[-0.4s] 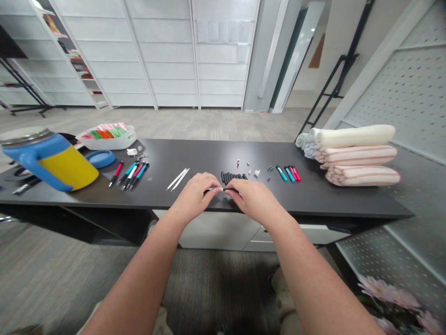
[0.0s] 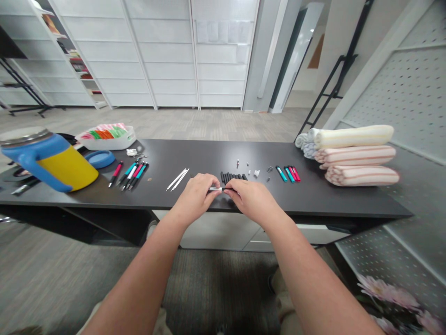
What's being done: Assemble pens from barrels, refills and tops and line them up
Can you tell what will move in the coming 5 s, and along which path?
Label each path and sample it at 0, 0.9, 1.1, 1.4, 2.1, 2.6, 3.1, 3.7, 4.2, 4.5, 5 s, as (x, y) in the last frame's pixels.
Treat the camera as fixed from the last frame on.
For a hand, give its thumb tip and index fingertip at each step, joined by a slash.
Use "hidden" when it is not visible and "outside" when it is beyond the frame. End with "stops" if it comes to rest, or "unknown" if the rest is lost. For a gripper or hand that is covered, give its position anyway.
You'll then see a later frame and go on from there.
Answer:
white pen barrel with black trim: (217, 189) (219, 188) (219, 189) (219, 189) (218, 183) (216, 182) (215, 182) (216, 177) (216, 179) stops
black rubber pen grip: hidden hidden hidden hidden (245, 177) (242, 174) (222, 179) (234, 172) (232, 175) (231, 174) (229, 180)
left hand: (219, 192)/(220, 189) (219, 191)/(223, 189) (218, 191)/(220, 190) (219, 192)/(221, 190) (216, 187)/(217, 184) (215, 186)/(215, 183) (214, 187)/(217, 182) (213, 184)/(214, 181) (214, 185)/(216, 181) stops
right hand: (228, 192)/(228, 192) (227, 191)/(228, 191) (225, 191)/(227, 193) (225, 191)/(227, 194) (251, 182)/(250, 177) (247, 180)/(247, 180) (221, 191)/(224, 181) (233, 178)/(232, 168) (238, 176)/(234, 172) (237, 176)/(233, 173) (235, 178)/(229, 174)

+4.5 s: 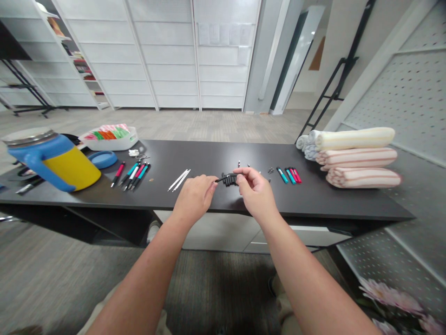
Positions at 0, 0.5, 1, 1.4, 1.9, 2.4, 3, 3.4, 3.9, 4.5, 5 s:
white pen barrel with black trim: (217, 181) (218, 183) (219, 184) (218, 183) (215, 185) (219, 187) (220, 189) stops
black rubber pen grip: (232, 175) (230, 181) (229, 181) (225, 180) (224, 182) (230, 184) (229, 187) (228, 188) (227, 189) stops
left hand: (216, 186)/(218, 183) (216, 187)/(219, 183) (216, 188)/(218, 184) (215, 187)/(217, 184) (216, 189)/(217, 188) (218, 189)/(219, 186) (219, 192)/(222, 190) (219, 194)/(223, 192) stops
right hand: (239, 177)/(234, 174) (237, 179)/(231, 175) (232, 183)/(227, 174) (229, 186)/(224, 169) (244, 176)/(248, 168) (241, 182)/(254, 176) (238, 188)/(250, 179) (238, 191)/(247, 181) (235, 192)/(246, 182) (234, 193)/(245, 184) (231, 192)/(244, 185)

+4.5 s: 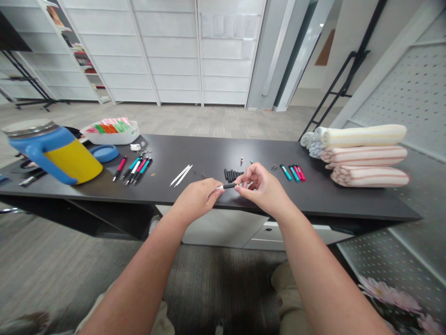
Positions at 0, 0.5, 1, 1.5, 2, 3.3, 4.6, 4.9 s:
white pen barrel with black trim: (222, 187) (221, 187) (222, 184) (221, 184) (222, 183) (223, 181) (207, 171) (207, 170)
black rubber pen grip: (229, 186) (228, 186) (229, 182) (227, 183) (227, 182) (229, 181) (220, 178) (220, 178)
small metal pen tip: (273, 178) (273, 178) (273, 178) (272, 179) (259, 171) (238, 183) hidden hidden
left hand: (222, 191)/(223, 190) (224, 191)/(226, 188) (222, 188)/(223, 183) (222, 187)/(222, 184) (222, 186)/(223, 183) (220, 185)/(223, 182) (197, 162)/(196, 163) (195, 164)/(194, 157)
right hand: (237, 189)/(249, 180) (235, 188)/(247, 181) (278, 172)/(280, 169) (272, 179)/(274, 177) (258, 173)/(258, 173) (234, 186)/(232, 187) (228, 183)/(227, 189) (227, 181)/(227, 194)

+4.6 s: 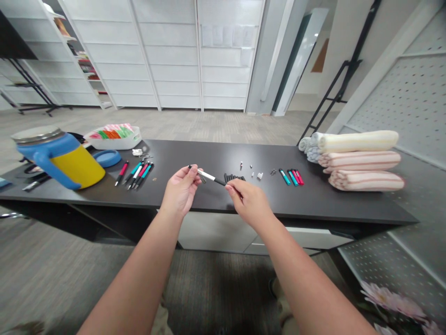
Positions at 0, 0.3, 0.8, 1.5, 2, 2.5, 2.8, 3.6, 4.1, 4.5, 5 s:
white pen barrel with black trim: (207, 176) (207, 175) (205, 176) (205, 175) (194, 186) (190, 179) (202, 175) (221, 186) (225, 189) stops
black rubber pen grip: (220, 182) (220, 182) (215, 184) (215, 184) (202, 202) hidden hidden hidden hidden hidden hidden
left hand: (198, 168)/(196, 168) (196, 169)/(195, 163) (197, 167)/(198, 165) (196, 166)/(196, 166) (200, 167)/(209, 170) (204, 168)/(213, 173) (215, 180)/(218, 178) (221, 190)/(222, 186) (222, 193)/(225, 188) stops
right hand: (228, 187)/(227, 193) (227, 186)/(227, 198) (222, 191)/(224, 200) (220, 192)/(218, 200) (248, 163)/(245, 163) (245, 164)/(243, 165) (233, 167)/(231, 166) (233, 188)/(231, 187) (233, 191)/(231, 194) (233, 193)/(232, 195) (232, 193)/(232, 200)

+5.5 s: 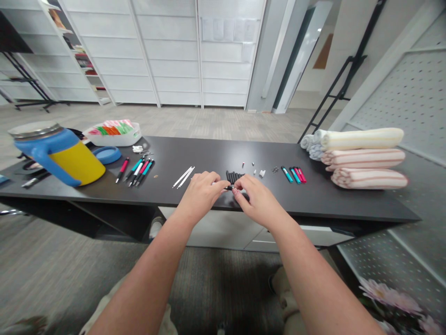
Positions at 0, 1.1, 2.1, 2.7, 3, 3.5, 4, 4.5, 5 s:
white pen barrel with black trim: (229, 188) (231, 188) (160, 166) (149, 170) stops
teal pen barrel: (287, 174) (287, 174) (284, 172) (247, 166) (222, 184) (222, 188) (222, 185) (220, 176) (195, 167)
white pen refill: (182, 177) (182, 177) (182, 177) (182, 177) (182, 177) (183, 170) (220, 164) (221, 161) (201, 156)
left hand: (224, 191)/(228, 186) (224, 191)/(229, 185) (152, 175)/(158, 174) (173, 173)/(171, 175) (178, 180)/(177, 184) (174, 176)/(173, 179) (205, 180)/(216, 178) (217, 181)/(219, 176) (198, 163)/(204, 166)
right hand: (235, 190)/(235, 194) (235, 191)/(235, 199) (288, 180)/(292, 182) (255, 177)/(258, 178) (232, 193)/(233, 192) (230, 195)/(231, 194) (232, 191)/(232, 190) (233, 185)/(233, 182) (272, 176)/(272, 172)

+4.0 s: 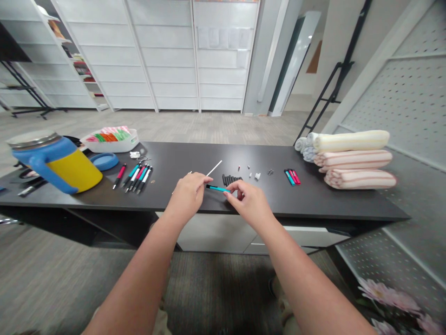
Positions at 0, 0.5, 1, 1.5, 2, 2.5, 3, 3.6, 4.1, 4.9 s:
teal pen barrel: (217, 189) (216, 180) (191, 172) (194, 173) (195, 173) (195, 173) (196, 174) (197, 174) (200, 174) (220, 189)
white pen refill: (214, 168) (215, 166) (196, 161) (199, 163) (201, 164) (201, 164) (201, 165) (203, 165) (205, 165) (224, 180)
small white pen clicker part: (250, 175) (250, 175) (250, 175) (250, 175) (250, 175) (250, 175) (250, 175) (250, 175) (252, 169) (234, 187)
left hand: (201, 184)/(212, 182) (212, 185)/(215, 181) (194, 168)/(200, 171) (197, 170)/(202, 174) (199, 170)/(203, 174) (199, 170)/(203, 174) (199, 170)/(204, 175) (201, 171)/(205, 175) (204, 173)/(208, 177) (223, 195)/(221, 200)
right hand: (227, 195)/(228, 193) (229, 189)/(228, 186) (267, 178)/(266, 175) (259, 177)/(263, 178) (260, 177)/(262, 179) (255, 170)/(254, 172) (254, 171)/(253, 172) (251, 175)/(251, 176) (254, 171)/(255, 172) (238, 189)/(236, 189)

